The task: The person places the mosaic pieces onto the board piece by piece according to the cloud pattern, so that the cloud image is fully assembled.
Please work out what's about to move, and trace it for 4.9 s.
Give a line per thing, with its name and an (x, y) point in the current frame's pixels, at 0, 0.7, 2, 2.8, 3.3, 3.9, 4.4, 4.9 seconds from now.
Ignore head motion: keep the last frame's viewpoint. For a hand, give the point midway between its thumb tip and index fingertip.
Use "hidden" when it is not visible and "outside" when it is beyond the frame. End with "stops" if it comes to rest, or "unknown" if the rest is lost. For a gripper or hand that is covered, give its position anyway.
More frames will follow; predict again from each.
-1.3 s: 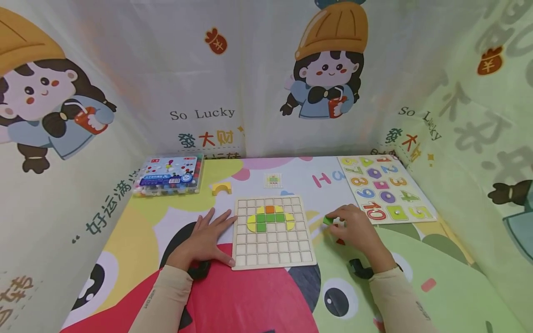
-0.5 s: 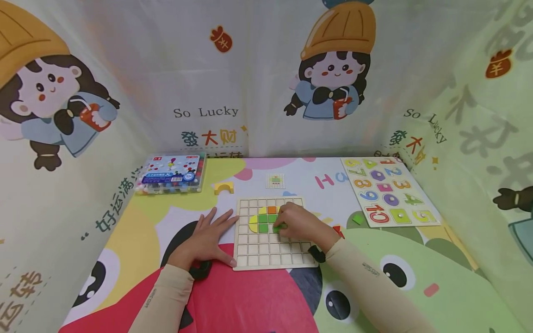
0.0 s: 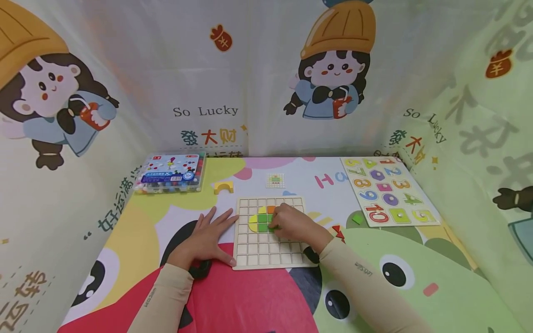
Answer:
green square tile: (357, 219) (357, 219) (357, 220) (360, 221) (335, 221) (294, 227) (284, 228) (282, 228)
right hand: (272, 231) (274, 238) (354, 223) (357, 225) (337, 223) (297, 230) (284, 232) (281, 233)

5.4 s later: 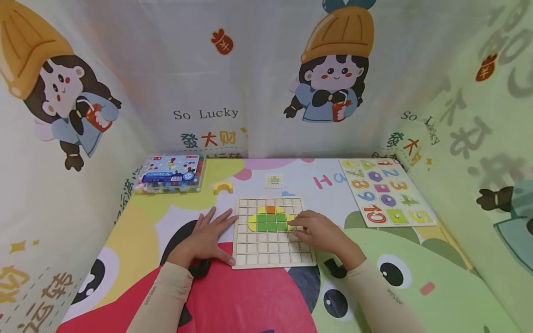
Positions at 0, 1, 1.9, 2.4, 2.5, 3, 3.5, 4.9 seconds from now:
red triangle tile: hidden hidden (323, 226) (283, 238) (276, 237) (262, 239) stops
right hand: (292, 232) (335, 232) (323, 230) (282, 242) (275, 242) (262, 245) (259, 247) (324, 235)

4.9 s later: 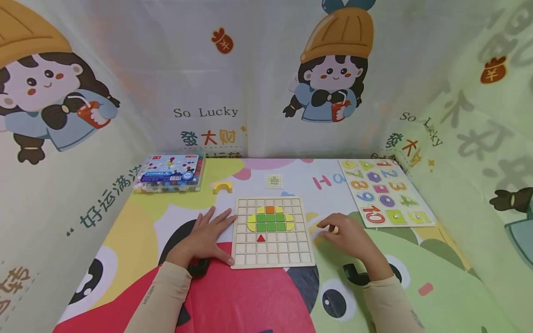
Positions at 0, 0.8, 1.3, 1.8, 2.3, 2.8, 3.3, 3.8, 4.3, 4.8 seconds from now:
red triangle tile: hidden (337, 234) (338, 234) (333, 229) (279, 236) (270, 239) stops
right hand: (321, 233) (339, 240) (340, 239) (332, 236) (281, 242) (268, 245) (269, 247) (274, 243) (322, 233) (341, 242)

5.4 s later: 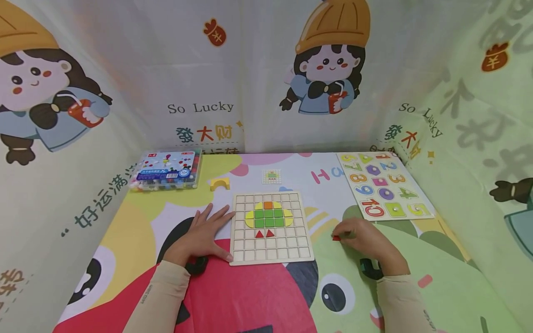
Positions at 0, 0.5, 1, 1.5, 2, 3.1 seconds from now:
red triangle tile: (336, 238) (336, 235) (336, 234) (311, 223) (284, 232) (280, 235)
right hand: (339, 242) (337, 240) (337, 239) (312, 229) (284, 238) (278, 241)

